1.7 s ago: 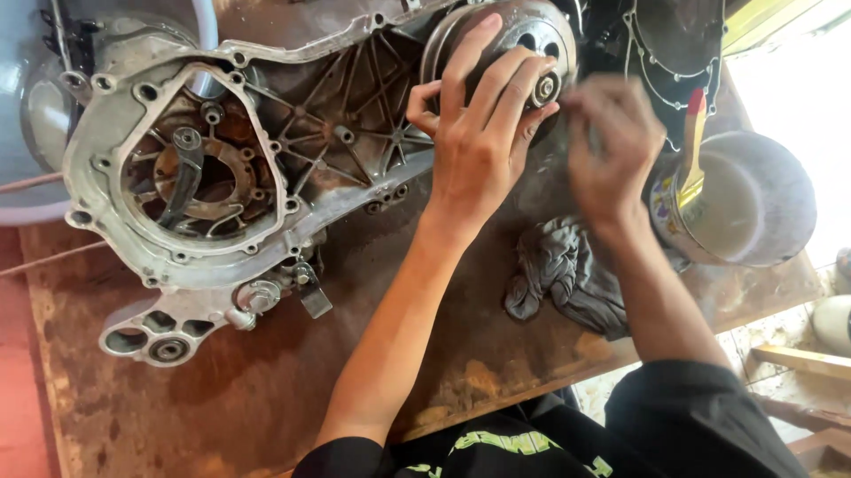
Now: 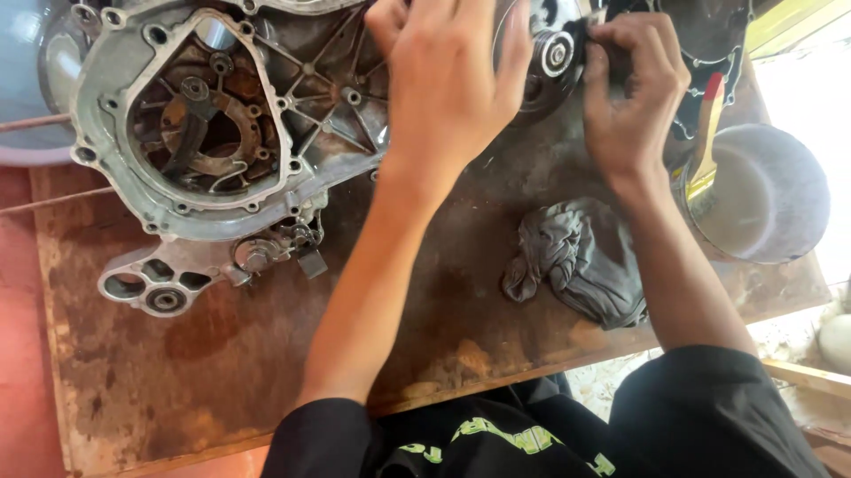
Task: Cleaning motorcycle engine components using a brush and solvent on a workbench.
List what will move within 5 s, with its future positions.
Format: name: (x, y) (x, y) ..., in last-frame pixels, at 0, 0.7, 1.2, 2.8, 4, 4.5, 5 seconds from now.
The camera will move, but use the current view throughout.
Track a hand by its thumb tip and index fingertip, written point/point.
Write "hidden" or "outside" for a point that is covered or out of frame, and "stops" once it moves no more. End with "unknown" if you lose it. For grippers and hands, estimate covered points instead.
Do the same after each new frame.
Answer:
round metal clutch bell and pulley: (539, 53) (546, 41) hidden (553, 30) (543, 34) (550, 32) (543, 28)
small piece of sandpaper: (594, 20) (551, 104) (616, 6) (640, 37) hidden (596, 55) (605, 29)
left hand: (530, 21)/(507, 7) (551, 77)/(484, 7) unknown
right hand: (602, 54)/(601, 47) (568, 112)/(565, 102) (615, 41)/(615, 39) (647, 61)/(648, 59) (586, 83)/(581, 73) (596, 81)/(598, 75) (606, 60)/(607, 53)

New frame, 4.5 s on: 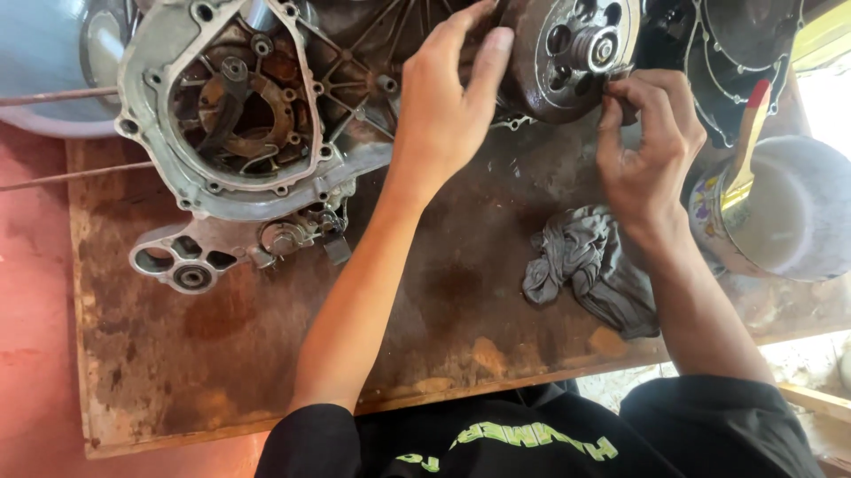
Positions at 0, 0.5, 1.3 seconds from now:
small piece of sandpaper: (618, 74) (628, 50) (591, 93)
left hand: (504, 42)/outside (501, 146)/(508, 137) (542, 38)/outside
right hand: (617, 100)/(619, 94) (628, 80)/(629, 73) (597, 117)/(596, 98)

